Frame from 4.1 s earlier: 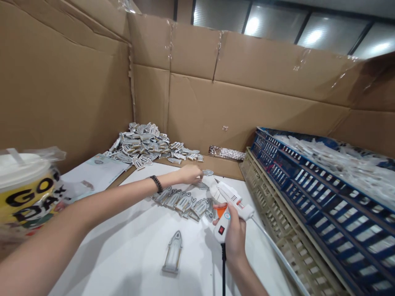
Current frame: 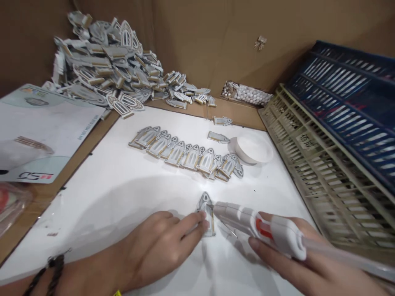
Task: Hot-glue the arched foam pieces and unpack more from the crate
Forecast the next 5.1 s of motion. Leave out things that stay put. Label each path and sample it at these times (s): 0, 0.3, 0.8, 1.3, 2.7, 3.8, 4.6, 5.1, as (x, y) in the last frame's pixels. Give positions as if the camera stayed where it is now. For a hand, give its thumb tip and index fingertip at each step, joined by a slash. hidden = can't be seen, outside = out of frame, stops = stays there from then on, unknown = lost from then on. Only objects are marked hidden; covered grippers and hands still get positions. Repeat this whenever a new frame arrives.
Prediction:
white hot glue gun: hidden (240, 210) (284, 212) (258, 213) (254, 220) hidden (274, 209) (264, 215)
arched foam window piece: (207, 215) (207, 215) (201, 209) (199, 205) (198, 206) (198, 206) (197, 207) (195, 213)
left hand: (197, 229)/(203, 226) (190, 229)/(202, 225) (194, 226)/(197, 219) (191, 219)/(198, 214) (192, 221)/(195, 215) (193, 224)/(194, 217) (188, 223)/(188, 201) (187, 230)/(188, 202)

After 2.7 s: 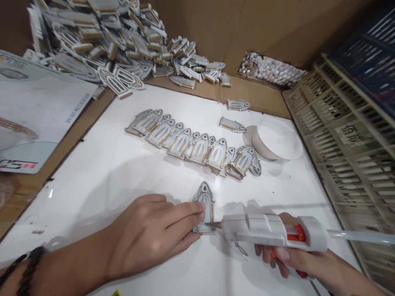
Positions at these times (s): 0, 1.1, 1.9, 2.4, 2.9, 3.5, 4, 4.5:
white hot glue gun: (275, 233) hidden (311, 230) (289, 229) (285, 225) (281, 219) (278, 206) (281, 207)
arched foam window piece: (204, 209) (205, 208) (202, 208) (200, 215) (199, 215) (199, 216) (200, 215) (190, 231)
left hand: (197, 228)/(200, 219) (198, 232)/(199, 221) (192, 225)/(192, 202) (190, 234)/(192, 204) (194, 232)/(190, 205) (194, 235)/(190, 207) (194, 232)/(195, 202) (174, 235)/(194, 197)

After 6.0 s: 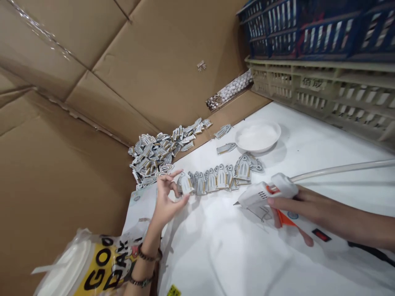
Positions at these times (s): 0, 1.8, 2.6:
arched foam window piece: (226, 148) (201, 209) (216, 217)
left hand: (187, 193)/(172, 184) (199, 211)/(206, 206) (207, 229)/(213, 215)

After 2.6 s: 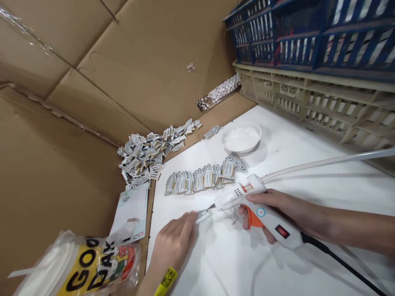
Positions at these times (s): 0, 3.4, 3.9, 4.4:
arched foam window piece: (201, 216) (213, 218) (214, 220) (222, 223)
left hand: (193, 228)/(198, 214) (212, 239)/(217, 232) (207, 242)/(217, 229) (217, 239)/(228, 231)

